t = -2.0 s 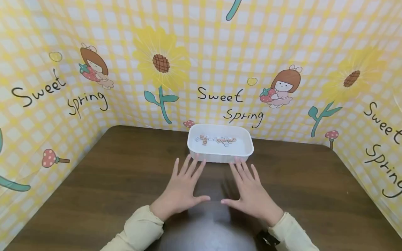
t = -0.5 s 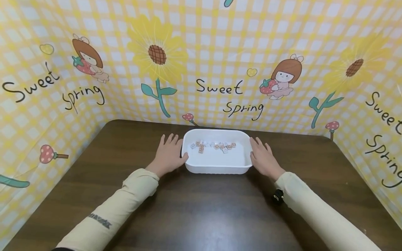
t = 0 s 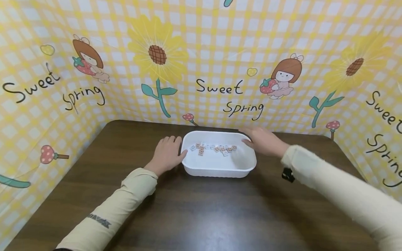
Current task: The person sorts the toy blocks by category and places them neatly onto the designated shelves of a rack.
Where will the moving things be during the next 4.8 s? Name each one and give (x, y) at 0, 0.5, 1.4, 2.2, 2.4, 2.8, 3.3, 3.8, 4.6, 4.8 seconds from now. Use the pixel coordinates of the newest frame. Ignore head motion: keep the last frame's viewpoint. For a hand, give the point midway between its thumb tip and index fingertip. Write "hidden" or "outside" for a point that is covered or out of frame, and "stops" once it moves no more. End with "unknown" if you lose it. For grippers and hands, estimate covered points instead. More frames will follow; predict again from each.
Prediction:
small wooden cube: (200, 153) (200, 153) hidden (211, 139) (220, 138) (228, 141) (241, 141) (259, 146) (265, 153) (264, 155)
right hand: (231, 136) (193, 153) (198, 160) (204, 141) (212, 140) (219, 143) (231, 142) (250, 147) (256, 154) (255, 156)

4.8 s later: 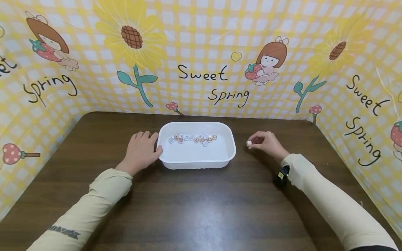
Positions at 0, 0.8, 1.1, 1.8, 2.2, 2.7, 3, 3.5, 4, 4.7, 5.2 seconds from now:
small wooden cube: (180, 141) (180, 141) (180, 141) (180, 141) (180, 141) (180, 141) (177, 141) (174, 142) (174, 135) (188, 126) (233, 124)
right hand: (241, 145) (241, 149) (241, 148) (228, 119) (191, 110) (167, 130) (165, 141) (168, 144) (167, 139) (186, 126) (224, 125)

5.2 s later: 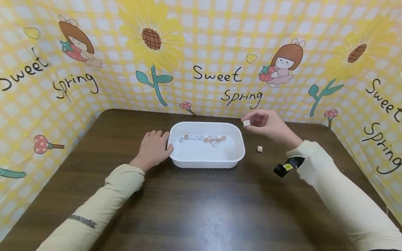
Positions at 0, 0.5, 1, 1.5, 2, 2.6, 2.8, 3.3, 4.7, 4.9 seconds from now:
small wooden cube: (247, 123) (270, 138) (268, 147) (266, 149) stops
right hand: (237, 125) (260, 138) (259, 148) (258, 150) (258, 150) (263, 144) (267, 134) (220, 108) (177, 141) (177, 143)

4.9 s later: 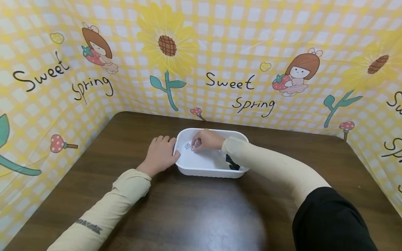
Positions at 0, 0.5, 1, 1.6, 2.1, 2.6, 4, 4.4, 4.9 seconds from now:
small wooden cube: (193, 147) (193, 149) (204, 131) (236, 125) (267, 130) (279, 139) (282, 148) (284, 152) (286, 157)
right hand: (186, 148) (186, 149) (197, 134) (228, 128) (258, 133) (270, 140) (272, 148) (274, 152) (277, 158)

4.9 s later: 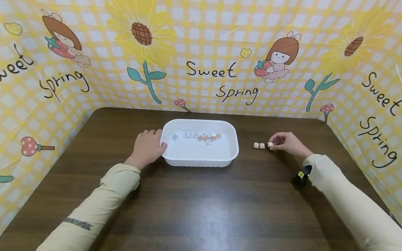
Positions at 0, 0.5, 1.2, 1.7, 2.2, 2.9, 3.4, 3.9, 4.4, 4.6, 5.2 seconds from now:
small white cube: (175, 137) (175, 137) (175, 137) (175, 137) (175, 137) (175, 137) (175, 137) (175, 136) (188, 135) (198, 140) (226, 151)
right hand: (262, 145) (260, 147) (260, 146) (261, 147) (268, 125) (179, 120) (167, 139) (166, 139) (179, 136) (190, 141) (216, 153)

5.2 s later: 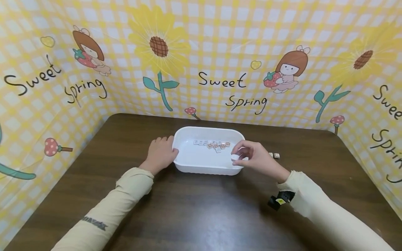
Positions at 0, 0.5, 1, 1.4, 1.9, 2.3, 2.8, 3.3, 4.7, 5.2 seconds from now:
small white cube: (236, 158) (259, 159) (270, 160) (265, 163) stops
small pale cube: hidden hidden hidden hidden hidden hidden hidden hidden (207, 150) (211, 135)
right hand: (226, 159) (249, 161) (262, 160) (257, 163) (256, 163) (257, 164) (256, 148) (214, 128) (200, 151) (203, 136)

